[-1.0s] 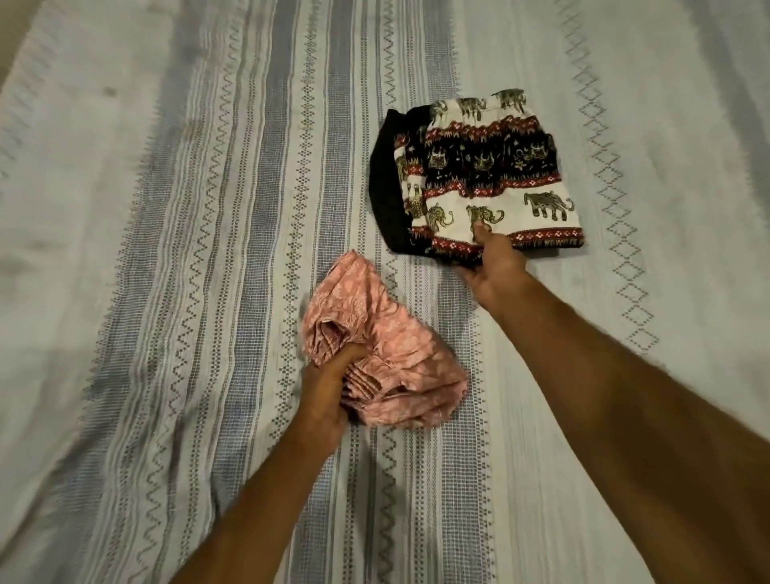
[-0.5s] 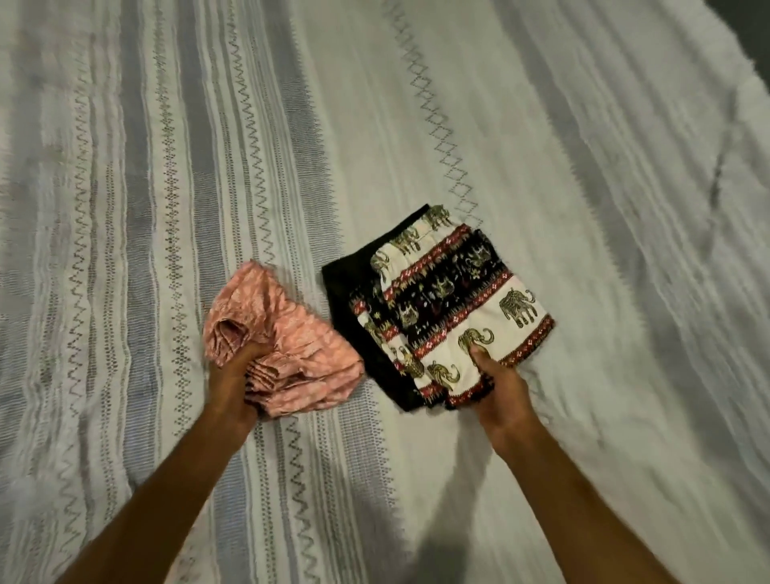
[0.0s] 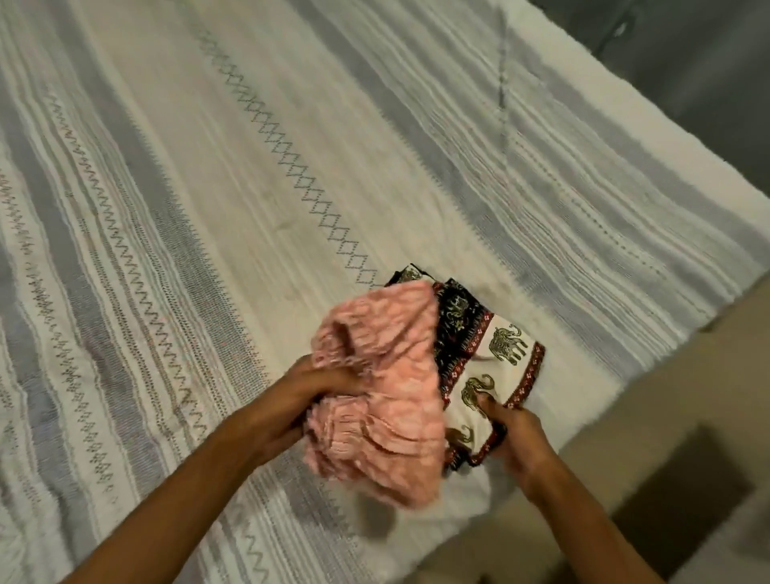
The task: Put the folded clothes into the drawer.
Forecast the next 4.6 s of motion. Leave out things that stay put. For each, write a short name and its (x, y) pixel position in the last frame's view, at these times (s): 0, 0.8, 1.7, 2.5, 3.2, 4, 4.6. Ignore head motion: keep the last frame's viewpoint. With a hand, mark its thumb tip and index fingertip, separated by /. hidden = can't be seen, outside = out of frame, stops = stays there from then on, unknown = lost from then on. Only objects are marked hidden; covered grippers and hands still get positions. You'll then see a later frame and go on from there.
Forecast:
pink patterned shorts: (380, 391) (426, 379) (612, 425) outside outside outside outside
folded elephant-print and black clothes stack: (463, 355) (455, 360) (651, 402) outside outside outside outside
left hand: (380, 398)/(391, 364) (429, 313)/(388, 286) (610, 372)/(599, 368) outside outside outside outside
right hand: (477, 405)/(473, 403) (453, 379)/(454, 374) (645, 438)/(645, 406) outside outside outside outside

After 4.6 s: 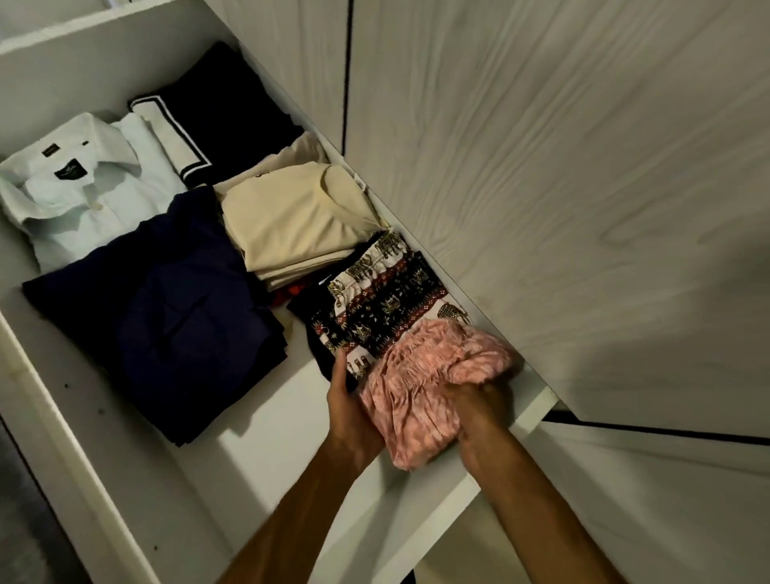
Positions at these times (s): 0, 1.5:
pink patterned shorts: (431, 385) (298, 440)
left hand: (359, 347)/(401, 363) (267, 453)/(253, 445)
right hand: (444, 378)/(458, 371) (326, 409)/(333, 386)

